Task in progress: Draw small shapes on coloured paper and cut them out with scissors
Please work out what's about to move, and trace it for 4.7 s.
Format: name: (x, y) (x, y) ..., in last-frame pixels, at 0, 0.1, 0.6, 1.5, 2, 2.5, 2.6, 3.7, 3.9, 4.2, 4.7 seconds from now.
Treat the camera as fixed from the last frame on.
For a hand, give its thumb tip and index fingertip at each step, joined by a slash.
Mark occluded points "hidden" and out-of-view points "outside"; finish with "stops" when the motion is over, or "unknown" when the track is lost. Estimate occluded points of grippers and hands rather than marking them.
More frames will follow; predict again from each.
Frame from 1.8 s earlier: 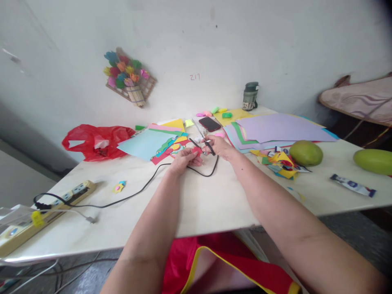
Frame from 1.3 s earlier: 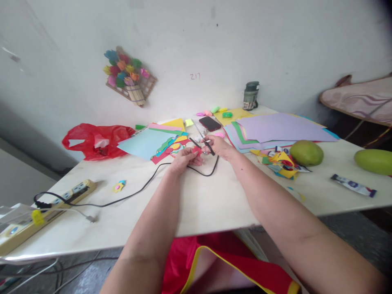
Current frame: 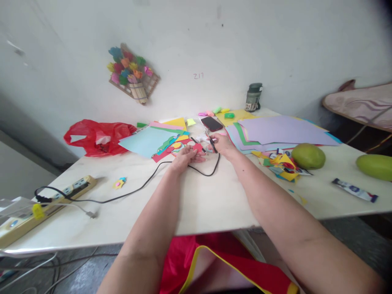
black-handled scissors: (209, 137) (210, 136) (206, 138) (206, 139) (208, 137) (206, 139) (205, 140) (206, 150) stops

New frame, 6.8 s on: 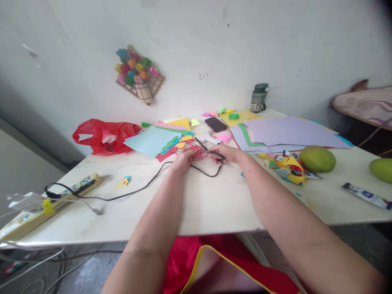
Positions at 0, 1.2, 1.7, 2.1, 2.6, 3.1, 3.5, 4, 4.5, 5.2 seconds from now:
right hand: (206, 155)/(212, 158) (207, 157)/(209, 158) (207, 158)/(207, 157) (207, 159)/(205, 155) (206, 158)/(204, 154) (205, 153)/(206, 153) (204, 154)/(209, 157) (203, 153)/(204, 156) stops

